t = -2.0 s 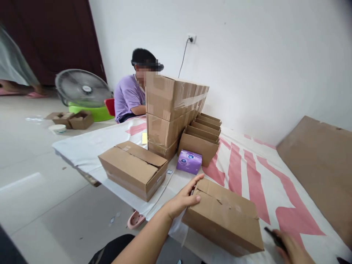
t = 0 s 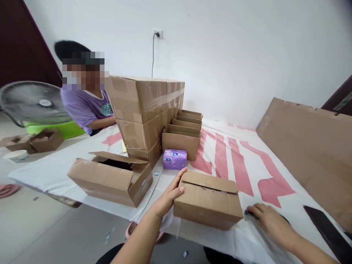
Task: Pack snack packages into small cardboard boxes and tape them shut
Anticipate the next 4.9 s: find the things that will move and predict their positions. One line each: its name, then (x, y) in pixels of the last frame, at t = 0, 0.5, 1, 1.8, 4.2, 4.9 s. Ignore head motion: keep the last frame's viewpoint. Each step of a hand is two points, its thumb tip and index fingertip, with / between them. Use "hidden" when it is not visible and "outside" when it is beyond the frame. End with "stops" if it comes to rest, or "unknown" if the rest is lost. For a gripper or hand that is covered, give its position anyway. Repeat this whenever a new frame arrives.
small brown cardboard box: (208, 199) (208, 198) (207, 196) (211, 199) (204, 205) (193, 192)
left hand: (184, 187)/(186, 169) (183, 185)/(186, 169) (184, 184)/(185, 168) (188, 194)/(186, 183) (177, 213)/(184, 210) (164, 198)/(168, 199)
right hand: (260, 216)/(247, 208) (231, 191)/(227, 189) (271, 238)/(274, 244) (246, 206)/(239, 192) (198, 215)/(194, 207) unknown

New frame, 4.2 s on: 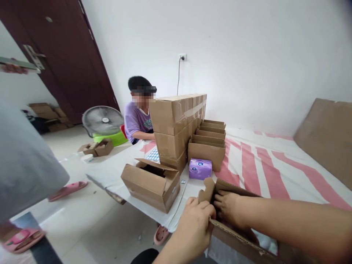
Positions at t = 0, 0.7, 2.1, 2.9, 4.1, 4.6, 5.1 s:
small brown cardboard box: (237, 224) (223, 207) (221, 198) (203, 184) (204, 175) (206, 167) (210, 162)
pink wipes pack with white lid: hidden hidden (254, 148) (233, 233) (230, 231) (223, 223) (223, 225)
left hand: (207, 227)/(214, 225) (194, 208)/(197, 210) (251, 145)/(231, 127) (203, 200)/(197, 203) (201, 180)/(192, 183) (204, 170)/(196, 173) (206, 168)/(203, 172)

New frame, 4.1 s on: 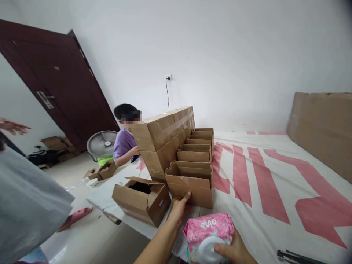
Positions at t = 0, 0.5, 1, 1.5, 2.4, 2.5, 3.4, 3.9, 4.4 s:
small brown cardboard box: (190, 185) (193, 176) (196, 171) (190, 166) stops
pink wipes pack with white lid: (209, 238) (209, 232) (210, 233) (210, 235) (201, 197) (200, 195) (198, 188) (195, 186) (191, 187)
left hand: (188, 190)/(182, 194) (192, 180)/(187, 184) (194, 177)/(193, 182) (194, 256)/(193, 215) (192, 202)/(189, 187) (191, 193)/(187, 183) (193, 191)/(183, 182) (188, 194)/(179, 180) (184, 194)/(185, 183)
right hand: (217, 249)/(213, 221) (217, 247)/(217, 220) (217, 247)/(216, 222) (217, 244)/(213, 225) (202, 204)/(206, 191) (200, 200)/(206, 187) (201, 196)/(207, 186) (200, 197)/(204, 190) (200, 199)/(202, 185)

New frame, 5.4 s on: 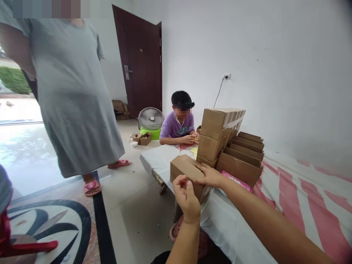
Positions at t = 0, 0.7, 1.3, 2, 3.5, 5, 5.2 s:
small brown cardboard box: (188, 175) (229, 225) (270, 255) (273, 255) (272, 256) (270, 250) (269, 249)
left hand: (187, 182)/(186, 178) (211, 189)/(208, 192) (246, 217)/(254, 209) (246, 216)/(251, 211) (246, 217)/(248, 208) stops
right hand: (193, 182)/(195, 163) (256, 246)/(240, 206) outside/(273, 225) outside outside outside outside

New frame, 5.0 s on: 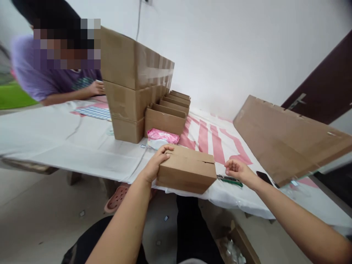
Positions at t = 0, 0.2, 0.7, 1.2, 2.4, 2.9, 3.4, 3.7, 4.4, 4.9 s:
small brown cardboard box: (186, 169) (185, 169) (187, 170) (188, 171) (192, 169) (195, 171) (193, 171) (188, 169) (184, 161) (185, 160)
small green and white packet: hidden hidden hidden hidden hidden hidden hidden (187, 159) (197, 137) (184, 108)
left hand: (170, 156)/(172, 150) (170, 155)/(171, 150) (170, 155)/(172, 149) (169, 151)/(167, 145) (162, 172)/(172, 171) (165, 173)/(173, 169) (164, 171)/(171, 170) (151, 171)/(161, 168) (171, 151)/(167, 143) (187, 111)/(180, 105)
right hand: (224, 171)/(226, 167) (233, 194)/(236, 190) (240, 198)/(234, 195) (215, 177)/(215, 168) (211, 174)/(199, 166) (170, 178)/(172, 176) (171, 176)/(173, 175) (190, 166)/(182, 158) (200, 148)/(194, 135) (185, 119)/(188, 105)

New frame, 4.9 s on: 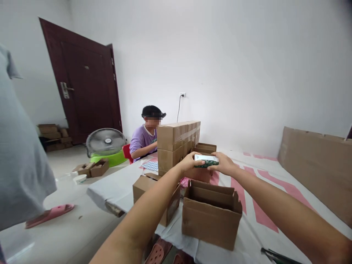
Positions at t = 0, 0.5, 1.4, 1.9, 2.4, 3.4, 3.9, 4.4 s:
small brown cardboard box: (211, 215) (211, 215) (200, 204) (199, 199) (199, 192) (200, 178) (199, 175) (199, 173)
small green and white packet: (206, 160) (215, 157) (237, 235) (234, 236) stops
left hand: (207, 163)/(203, 157) (205, 162)/(202, 152) (209, 239)/(207, 226) (199, 220)/(195, 216) (197, 211)/(195, 207) (199, 194)/(197, 190) (199, 190)/(197, 185) (198, 186)/(195, 183)
right hand: (208, 169)/(209, 156) (218, 165)/(220, 157) (246, 248)/(242, 231) (244, 252)/(241, 234) (245, 254)/(241, 234) (240, 253)/(239, 234) unknown

